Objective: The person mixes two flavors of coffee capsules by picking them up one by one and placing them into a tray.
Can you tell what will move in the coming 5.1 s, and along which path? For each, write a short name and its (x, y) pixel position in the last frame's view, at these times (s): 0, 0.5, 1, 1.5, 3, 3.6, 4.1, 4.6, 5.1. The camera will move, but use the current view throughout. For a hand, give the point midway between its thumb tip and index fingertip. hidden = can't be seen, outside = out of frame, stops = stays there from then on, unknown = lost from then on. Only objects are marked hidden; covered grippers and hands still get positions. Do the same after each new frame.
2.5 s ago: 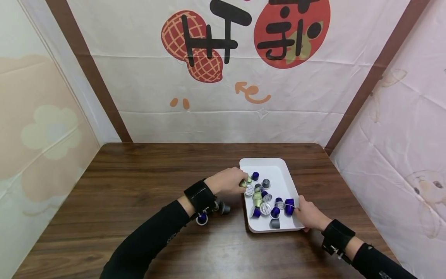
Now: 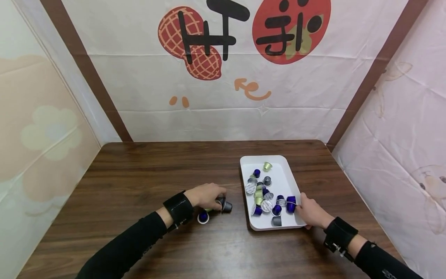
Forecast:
dark gray coffee capsule: (220, 201) (220, 195) (225, 184) (239, 180) hidden (249, 185) stops
light green coffee capsule: (209, 207) (209, 207) (209, 207) (209, 207) (209, 207) (209, 207) (209, 205) (208, 200) (214, 193)
left hand: (214, 203) (213, 200) (219, 189) (234, 185) (251, 181) (216, 189) (205, 204) (203, 204) (209, 197)

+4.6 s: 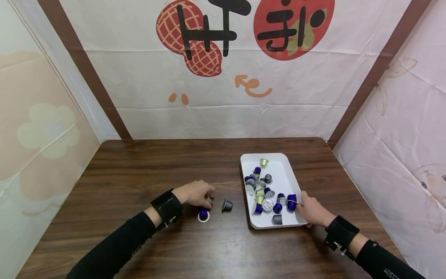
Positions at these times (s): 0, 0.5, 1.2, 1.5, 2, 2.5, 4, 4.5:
light green coffee capsule: (208, 199) (214, 191) (228, 185) (236, 181) (250, 181) (259, 184) (252, 200) (252, 200)
left hand: (203, 203) (209, 196) (223, 189) (231, 186) (244, 186) (253, 189) (205, 205) (197, 217)

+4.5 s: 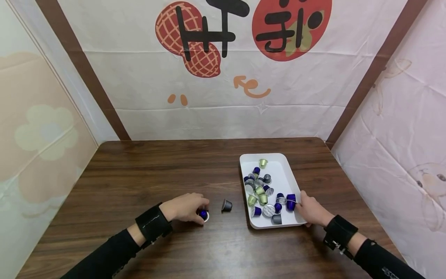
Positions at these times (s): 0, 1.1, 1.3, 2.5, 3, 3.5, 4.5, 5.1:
blue coffee capsule: (203, 215) (207, 206) (210, 203) (249, 180) (257, 181) (255, 171) (245, 165) (245, 165)
left hand: (197, 217) (201, 207) (203, 204) (244, 182) (251, 182) (247, 172) (227, 195) (220, 207)

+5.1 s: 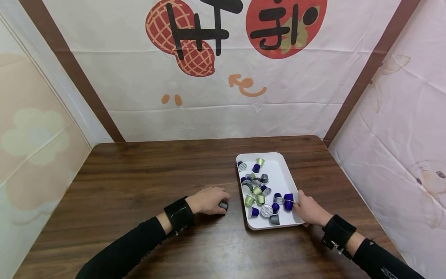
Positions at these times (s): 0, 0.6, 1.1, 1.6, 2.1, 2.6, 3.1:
dark gray coffee capsule: (223, 205) (219, 200) (228, 190) (248, 184) (264, 187) (269, 189) (270, 199)
left hand: (216, 209) (213, 202) (222, 192) (242, 187) (256, 190) (262, 192) (255, 190)

